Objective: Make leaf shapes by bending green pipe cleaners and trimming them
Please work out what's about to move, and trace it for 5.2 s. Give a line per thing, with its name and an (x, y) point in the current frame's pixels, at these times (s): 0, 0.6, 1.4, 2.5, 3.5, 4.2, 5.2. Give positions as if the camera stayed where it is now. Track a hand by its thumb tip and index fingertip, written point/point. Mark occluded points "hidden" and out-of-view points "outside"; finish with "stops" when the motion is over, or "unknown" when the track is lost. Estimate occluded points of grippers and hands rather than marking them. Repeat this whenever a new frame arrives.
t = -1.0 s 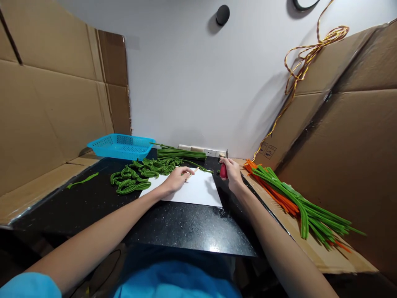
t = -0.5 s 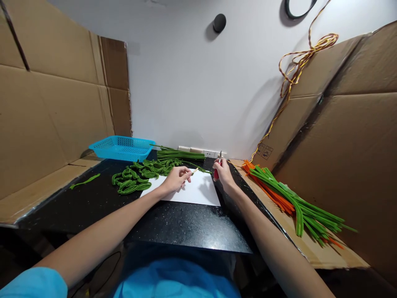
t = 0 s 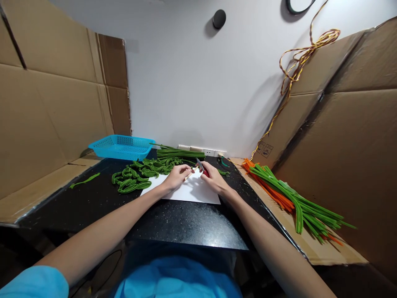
right hand: (202, 175)/(196, 169) (199, 176)/(196, 177) (204, 174)/(198, 170) (197, 172)/(199, 175) (201, 167)/(202, 172) (208, 173)/(204, 169) (200, 175)/(204, 179)

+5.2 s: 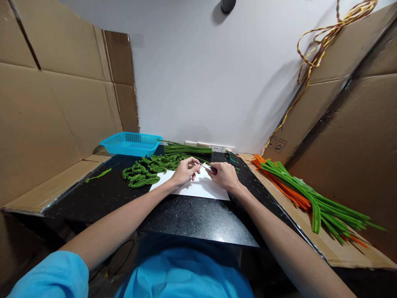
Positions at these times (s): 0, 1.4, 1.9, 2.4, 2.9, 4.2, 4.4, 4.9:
red-handled scissors: (212, 169) (212, 167) (214, 167) (216, 166) (219, 170) stops
left hand: (202, 164)/(202, 165) (203, 166)/(202, 170) (203, 166)/(204, 167) (204, 166)/(205, 168) (203, 165)/(205, 168) (199, 161)/(200, 162) (199, 161)/(200, 162) (194, 157)/(195, 158)
right hand: (208, 170)/(212, 175) (203, 166)/(203, 170) (202, 167)/(205, 172) (205, 163)/(208, 168) (208, 162)/(212, 166) (207, 159)/(209, 165) (206, 163)/(208, 166) (203, 166)/(208, 170)

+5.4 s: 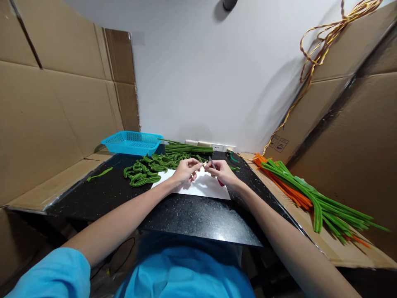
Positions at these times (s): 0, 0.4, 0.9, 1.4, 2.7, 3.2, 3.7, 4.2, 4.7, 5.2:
short green pipe cleaner: (202, 164) (201, 165) (200, 169) (204, 164) (201, 164) (190, 160) (191, 160) (197, 163) (199, 166) (200, 163)
left hand: (202, 162)/(202, 164) (200, 161)/(201, 162) (202, 163)/(202, 163) (205, 167)/(203, 169) (201, 161)/(201, 162) (193, 155)/(192, 154) (195, 157)/(195, 157) (200, 162)/(200, 163) stops
right hand: (203, 167)/(206, 172) (203, 170)/(205, 174) (202, 170)/(205, 174) (204, 164)/(208, 169) (203, 169)/(206, 174) (212, 176)/(212, 168) (209, 173)/(209, 169) (206, 167)/(206, 163) (202, 171)/(197, 169) (201, 165)/(199, 167)

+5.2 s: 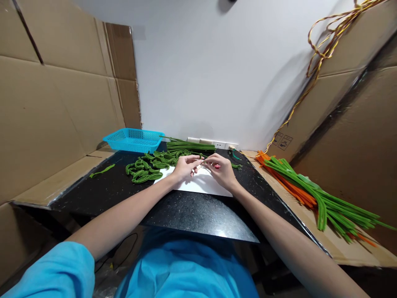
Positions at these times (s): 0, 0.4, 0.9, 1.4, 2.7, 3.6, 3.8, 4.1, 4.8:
right hand: (203, 162)/(201, 164) (205, 160)/(205, 163) (205, 160)/(206, 163) (205, 160)/(206, 165) (207, 162)/(206, 154) (207, 162)/(207, 159) (207, 161)/(207, 159) (207, 163)/(204, 164) (207, 163)/(203, 161)

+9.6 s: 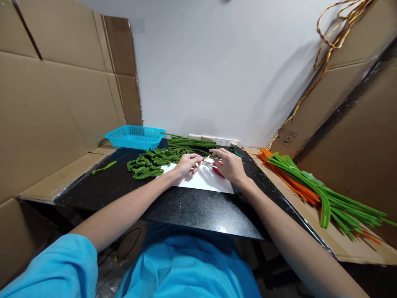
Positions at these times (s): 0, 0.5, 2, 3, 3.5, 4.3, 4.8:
left hand: (204, 157)/(205, 159) (205, 159)/(205, 160) (210, 164)/(209, 164) (207, 161)/(205, 164) stops
right hand: (214, 159)/(208, 152) (212, 156)/(216, 165) (208, 159)/(215, 167) (205, 162)/(206, 168) (205, 157)/(206, 166) (202, 158)/(203, 166) (204, 163)/(204, 167)

